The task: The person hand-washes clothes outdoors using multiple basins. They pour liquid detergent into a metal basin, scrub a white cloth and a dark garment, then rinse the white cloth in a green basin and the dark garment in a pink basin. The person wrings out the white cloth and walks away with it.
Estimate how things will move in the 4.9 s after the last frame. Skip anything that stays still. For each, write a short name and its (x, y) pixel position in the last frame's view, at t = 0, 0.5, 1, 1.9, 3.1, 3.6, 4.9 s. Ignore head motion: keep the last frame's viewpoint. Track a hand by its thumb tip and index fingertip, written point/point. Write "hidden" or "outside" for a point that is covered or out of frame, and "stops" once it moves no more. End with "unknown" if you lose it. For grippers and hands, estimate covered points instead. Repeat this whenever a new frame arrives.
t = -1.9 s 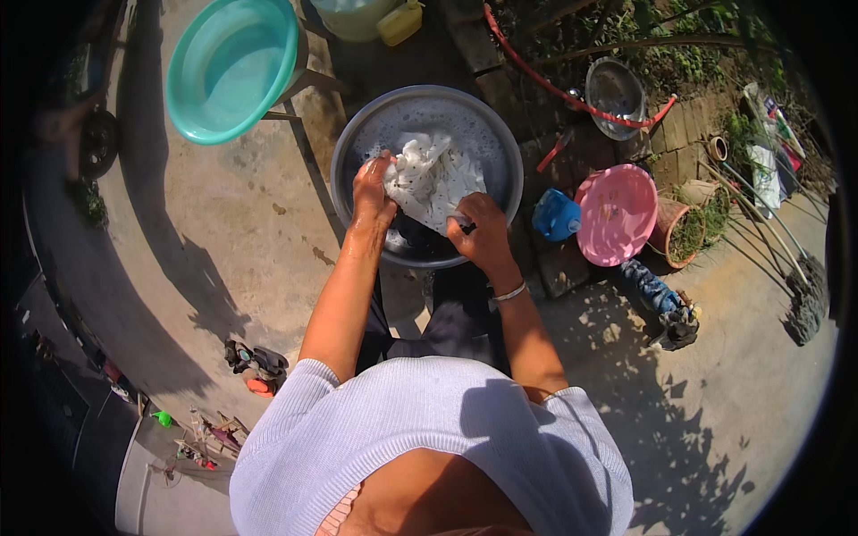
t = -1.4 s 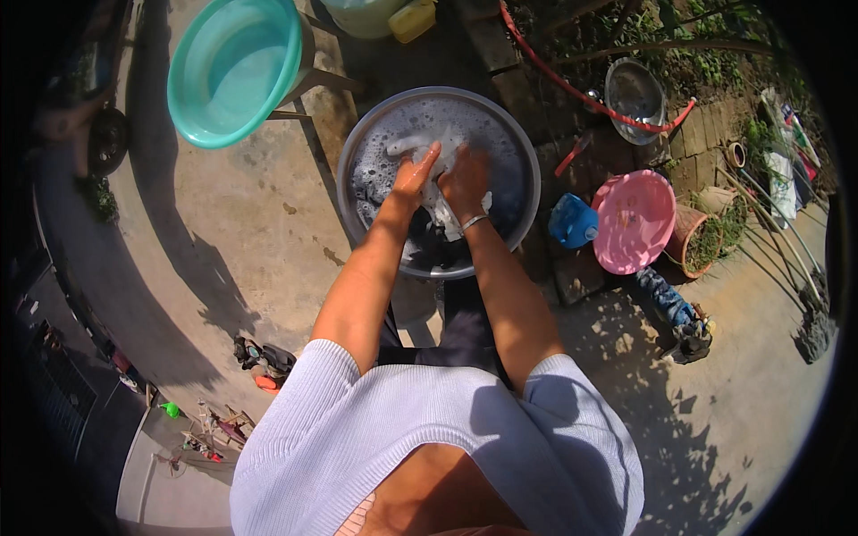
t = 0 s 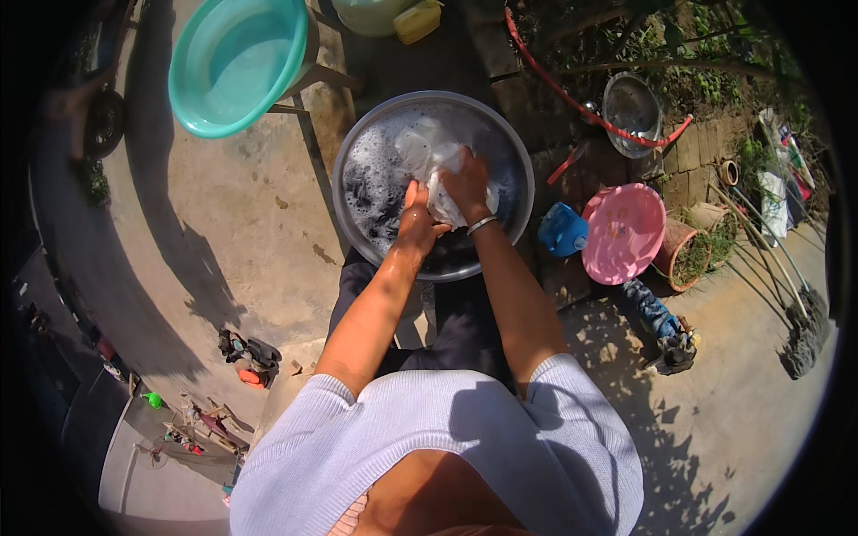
white dotted cloth: (434, 163) (442, 179) (436, 175) (438, 185) (432, 165) (436, 179) (421, 243)
left hand: (421, 181)/(431, 177) (415, 166)/(436, 164) (425, 185)/(414, 161) (432, 182)/(437, 173) (433, 189)/(419, 179) (420, 172)/(431, 176) (326, 296)/(434, 246)
right hand: (440, 167)/(454, 152) (447, 181)/(457, 181) (454, 175)/(444, 146) (452, 190)/(463, 194) (444, 186)/(456, 178) (448, 182)/(457, 187) (458, 225)/(483, 196)

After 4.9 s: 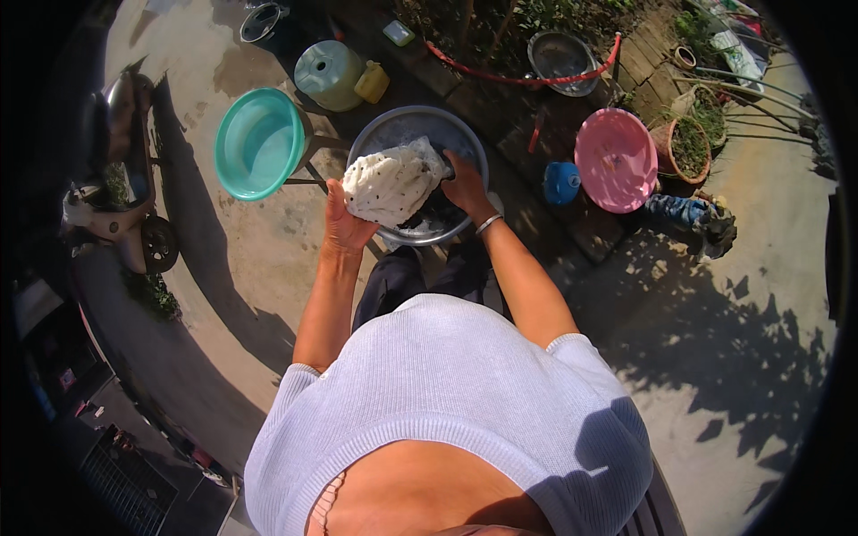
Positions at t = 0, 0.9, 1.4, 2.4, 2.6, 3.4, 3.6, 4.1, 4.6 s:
white dotted cloth: (394, 184) (403, 164) (414, 171) (421, 175) (425, 168) (410, 166) (416, 181) (430, 169) (431, 193)
left hand: (324, 180)/(375, 156) (358, 143)/(380, 136) (402, 182)/(391, 186) (394, 171)/(403, 168) (387, 173)/(379, 173) (398, 177)/(416, 175) (391, 167)/(419, 162) (402, 155)/(393, 155) (421, 174)/(419, 165)
right hand: (434, 183)/(441, 158) (449, 183)/(458, 180) (431, 159)/(440, 137) (433, 148)/(443, 146) (470, 150)/(479, 148) (420, 180)/(420, 167) (410, 208)/(410, 199) (454, 159)/(460, 158) (431, 173)/(427, 158)

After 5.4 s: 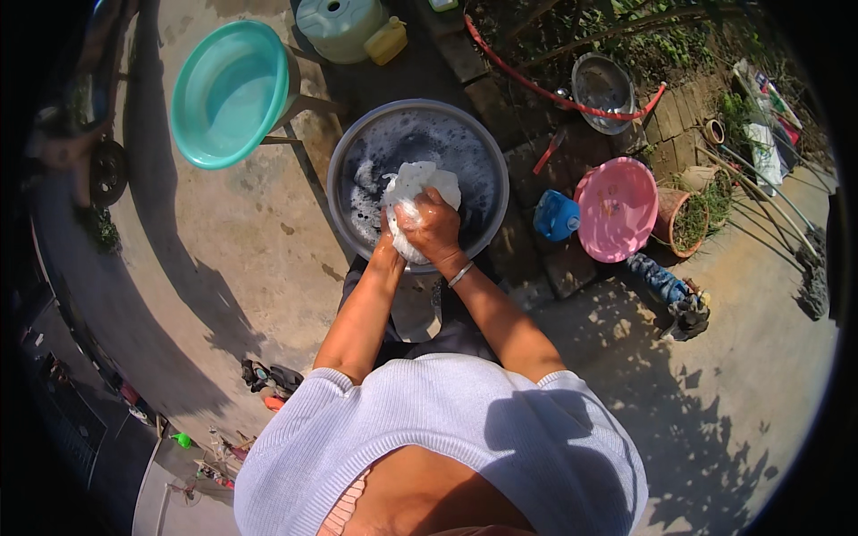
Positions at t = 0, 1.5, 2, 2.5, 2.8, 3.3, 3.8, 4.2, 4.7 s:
white dotted cloth: (418, 198) (420, 175) (416, 198) (398, 197) (386, 186) (372, 206) (384, 193) (377, 203) (359, 183)
left hand: (397, 188)/(419, 184) (419, 191)/(409, 176) (409, 210)/(428, 201) (384, 179)/(428, 189) (351, 190)/(402, 193) (356, 194)/(391, 192) (375, 199)/(397, 191) (380, 203)/(391, 203) (347, 198)/(382, 186)
right hand: (401, 212)/(413, 202) (440, 216)/(451, 221) (466, 225)/(473, 189) (444, 215)/(441, 200) (387, 238)/(410, 226) (393, 244)/(399, 221) (378, 258)/(427, 206) (407, 225)/(413, 214) (420, 193)/(414, 188)

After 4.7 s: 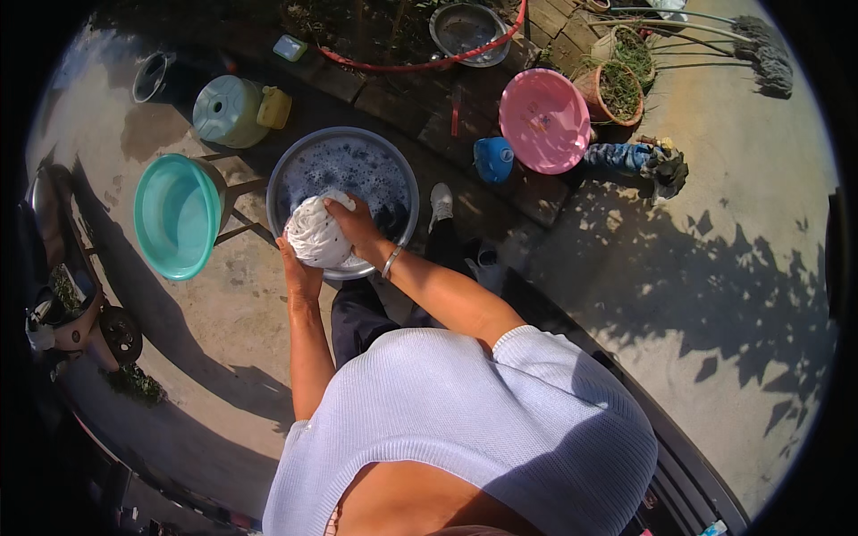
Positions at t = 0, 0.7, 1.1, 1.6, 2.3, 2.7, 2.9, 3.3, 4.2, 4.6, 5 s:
white dotted cloth: (318, 230) (301, 270) (304, 254) (383, 193) (544, 142) (561, 136) (547, 130) stops
dark gray garment: (359, 201) (359, 201) (359, 201) (359, 201) (359, 201) (359, 201) (354, 209) (338, 217) (348, 213) (326, 210) (318, 215)
left hand: (279, 239)/(304, 218) (278, 249)/(298, 237) (281, 240)/(306, 226) (383, 182)/(391, 174) (355, 217)/(354, 219) (362, 230)/(361, 230) (358, 232)/(356, 232) (345, 220)/(325, 222) (323, 245)/(320, 251) (323, 203)/(314, 209) (322, 204)/(329, 207)
right hand: (327, 206)/(324, 205) (297, 258)/(302, 247) (318, 216)/(317, 227) (471, 164)/(449, 162) (599, 129)/(603, 128) (642, 120)/(645, 119) (641, 127)/(642, 125) (551, 189)/(548, 187) (386, 198)/(385, 184) (344, 193)/(348, 165) (322, 240)/(329, 231)

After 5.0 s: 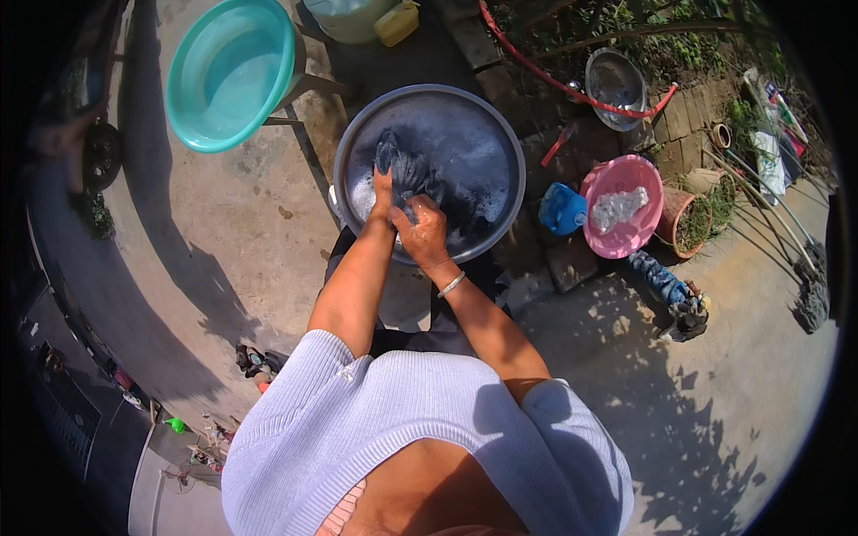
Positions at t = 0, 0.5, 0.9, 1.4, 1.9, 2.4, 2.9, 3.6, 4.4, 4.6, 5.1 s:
dark gray garment: (409, 181) (430, 190) (426, 187) (436, 191) (462, 211) (541, 241) (549, 300) (429, 152) (475, 188) (469, 186) (431, 191)
left hand: (401, 159)/(401, 163) (395, 174)/(389, 177) (396, 164)/(399, 154) (358, 175)/(359, 164) (361, 177)/(386, 176) (354, 200)/(351, 169) (321, 222)/(316, 189) (401, 155)/(422, 157) (409, 185)/(399, 171) (419, 175)/(399, 154) (393, 157)/(376, 149)
right hand: (393, 207)/(404, 201) (465, 160)/(474, 146) (453, 182)/(451, 164) (479, 208)/(487, 190) (489, 210)/(488, 190) (534, 271)/(542, 255) (535, 322)/(539, 326) (411, 187)/(432, 165) (504, 191)/(507, 186) (543, 217)/(548, 213) (546, 232)/(556, 233)

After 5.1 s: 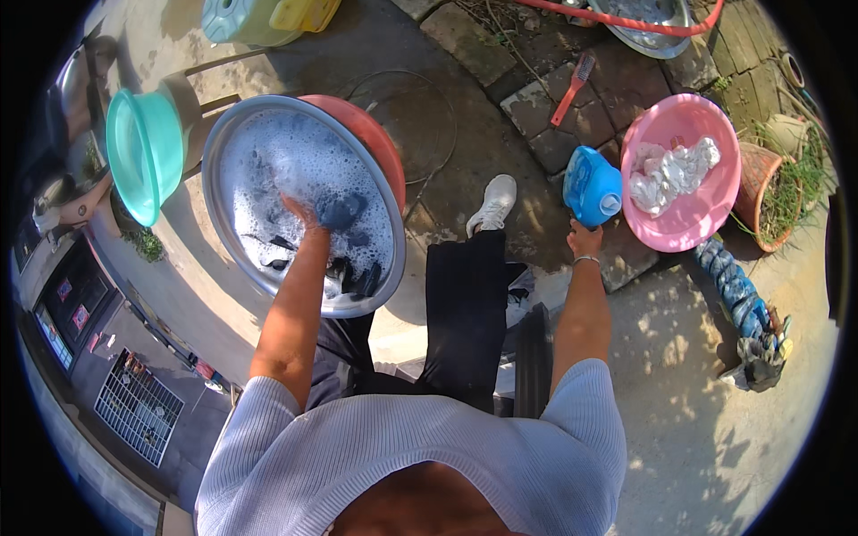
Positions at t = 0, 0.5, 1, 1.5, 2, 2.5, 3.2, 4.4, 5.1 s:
dark gray garment: (335, 214) (355, 192) (312, 188) (294, 199) (301, 202) (308, 191) (311, 185) (360, 189) (319, 160)
blue detergent bottle: (591, 188) (578, 217) (417, 458) (283, 395) (267, 430) (357, 396) (403, 374) (581, 164) (491, 202)
left hand: (307, 172)/(295, 164) (326, 161)/(308, 145) (301, 212)/(282, 191) (297, 252)/(292, 242) (300, 260)/(297, 253) (304, 249)/(304, 241) (301, 238)/(278, 223) (348, 227)/(346, 224) (300, 159)/(310, 152)
right hand: (573, 218)/(591, 217) (579, 240)/(592, 237) (423, 484)/(469, 480) (268, 398)/(254, 399) (268, 447)/(258, 433) (380, 424)/(395, 418) (441, 408)/(456, 391) (570, 188)/(573, 192) (315, 183)/(323, 145)

